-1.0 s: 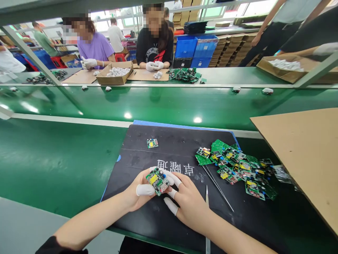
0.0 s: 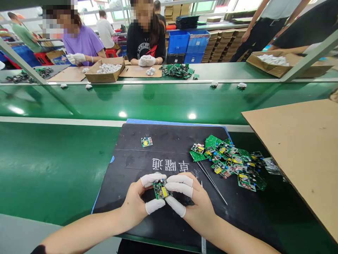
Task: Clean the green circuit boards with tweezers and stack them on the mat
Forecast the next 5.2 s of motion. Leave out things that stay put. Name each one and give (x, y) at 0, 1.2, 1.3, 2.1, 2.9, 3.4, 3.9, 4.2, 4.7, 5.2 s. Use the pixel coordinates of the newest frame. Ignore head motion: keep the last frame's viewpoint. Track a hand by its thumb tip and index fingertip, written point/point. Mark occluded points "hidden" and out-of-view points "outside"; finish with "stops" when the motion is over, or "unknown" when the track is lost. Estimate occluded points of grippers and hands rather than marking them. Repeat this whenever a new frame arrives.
green circuit board with yellow transformer: (161, 189) (161, 188) (162, 189) (160, 188) (153, 179) (151, 177) (164, 193) (167, 196) (165, 193) (162, 192)
left hand: (165, 202)/(162, 179) (165, 197)/(163, 180) (165, 199)/(163, 182) (163, 196)/(161, 177) (148, 184)/(150, 166) (151, 188)/(149, 164) (161, 205)/(161, 185) (163, 209)/(164, 181) (162, 208)/(162, 181) (160, 205)/(156, 185)
right hand: (169, 190)/(167, 190) (169, 191)/(166, 193) (169, 191)/(167, 195) (172, 188)/(168, 193) (168, 171)/(163, 173) (164, 192)/(157, 189) (169, 193)/(167, 193) (169, 195)/(174, 203) (174, 189)/(172, 199) (168, 200)/(158, 185)

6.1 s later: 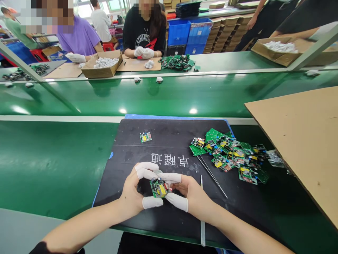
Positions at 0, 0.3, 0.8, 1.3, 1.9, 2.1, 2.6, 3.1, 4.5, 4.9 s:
green circuit board with yellow transformer: (161, 188) (158, 182) (158, 180) (156, 188) (159, 193) (160, 193) (161, 189) (159, 196) (161, 201) (162, 203)
left hand: (164, 203)/(155, 181) (158, 195)/(152, 175) (158, 192)/(152, 173) (161, 209)/(151, 179) (161, 204)/(160, 177) (164, 206)/(159, 178) (166, 199)/(159, 180) (162, 197)/(164, 187) (162, 202)/(169, 193) (163, 203)/(172, 193)
right hand: (162, 197)/(154, 180) (169, 185)/(158, 171) (164, 177)/(154, 167) (163, 196)/(152, 178) (164, 199)/(153, 181) (165, 199)/(151, 183) (165, 193)/(149, 181) (162, 194)/(150, 191) (167, 198)/(154, 202) (166, 201)/(155, 202)

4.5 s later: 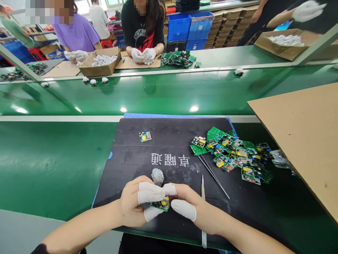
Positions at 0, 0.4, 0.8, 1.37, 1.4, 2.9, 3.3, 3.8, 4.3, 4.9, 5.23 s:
green circuit board with yellow transformer: (161, 203) (162, 205) (162, 203) (158, 197) (158, 197) (159, 194) (159, 194) (164, 204) (151, 183) (154, 189) (158, 193)
long metal tweezers: (214, 177) (214, 177) (214, 177) (214, 177) (214, 177) (214, 177) (214, 177) (214, 177) (214, 177) (214, 177) (211, 185)
left hand: (161, 205)/(168, 195) (162, 206)/(171, 196) (161, 204)/(171, 192) (162, 197)/(165, 190) (162, 196)/(164, 189) (162, 194)/(164, 189) (162, 193)/(162, 191) (165, 204)/(166, 202) (153, 185)/(151, 176) (156, 190)/(155, 181) (158, 197)/(160, 188)
right hand: (166, 201)/(154, 204) (165, 203)/(155, 204) (160, 200)/(152, 201) (171, 189)/(163, 185) (171, 189)/(165, 186) (170, 188)/(163, 191) (168, 187)/(162, 191) (168, 176)/(166, 181) (158, 189)/(160, 190) (222, 177)/(205, 170) (213, 176)/(205, 180)

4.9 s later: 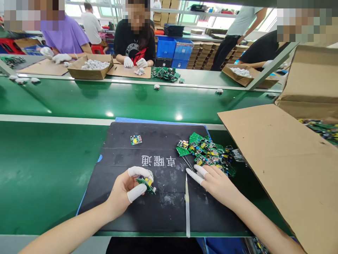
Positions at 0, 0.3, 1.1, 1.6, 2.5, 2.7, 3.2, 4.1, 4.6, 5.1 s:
green circuit board with yellow transformer: (146, 184) (149, 188) (147, 187) (148, 190) (149, 192) (149, 191) (147, 191) (148, 191) (149, 190) (127, 184)
long metal tweezers: (192, 170) (193, 178) (187, 180) (191, 186) (193, 205) (186, 210) (173, 212) (191, 208) (197, 196) (170, 177)
left hand: (148, 185)/(147, 177) (150, 191)/(151, 184) (147, 186)/(151, 182) (149, 192)/(153, 187) (149, 193)/(153, 186) (150, 194)/(153, 187) (149, 194)/(151, 186) (150, 193)/(152, 186) (148, 192)/(152, 184) (129, 185)/(124, 178)
right hand: (201, 172)/(188, 169) (195, 172)/(188, 176) (166, 172)/(165, 166) (168, 184)/(163, 186) (167, 195)/(165, 193) (166, 200)/(161, 195) (163, 206)/(154, 201) (166, 193)/(162, 191) (170, 187)/(164, 189) (157, 175)/(156, 182)

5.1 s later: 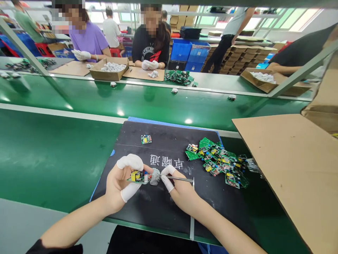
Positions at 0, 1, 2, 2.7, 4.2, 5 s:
green circuit board with yellow transformer: (139, 177) hidden (126, 143) stops
green circuit board with yellow transformer: (146, 139) (146, 139) (146, 139) (150, 142) (169, 189) (170, 189)
long metal tweezers: (177, 179) (175, 201) (172, 192) stops
right hand: (165, 174)/(164, 181) (179, 185)/(167, 175) (201, 166)/(190, 161) (178, 179)/(170, 178) (172, 187)/(159, 175) (175, 183)/(156, 176)

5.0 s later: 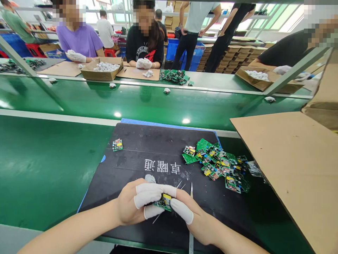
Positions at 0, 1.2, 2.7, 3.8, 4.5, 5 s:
green circuit board with yellow transformer: (165, 202) (161, 200) (157, 189) (157, 190) (157, 190) (158, 194)
left hand: (162, 205)/(166, 197) (155, 219)/(161, 214) (154, 209)/(160, 206) (157, 217)/(160, 211) (156, 216)/(161, 213) (153, 203)/(151, 194)
right hand: (170, 195)/(149, 186) (169, 202)/(151, 190) (168, 188)/(164, 190) (162, 194)/(163, 191) (165, 192)/(166, 191) (167, 182)/(166, 184)

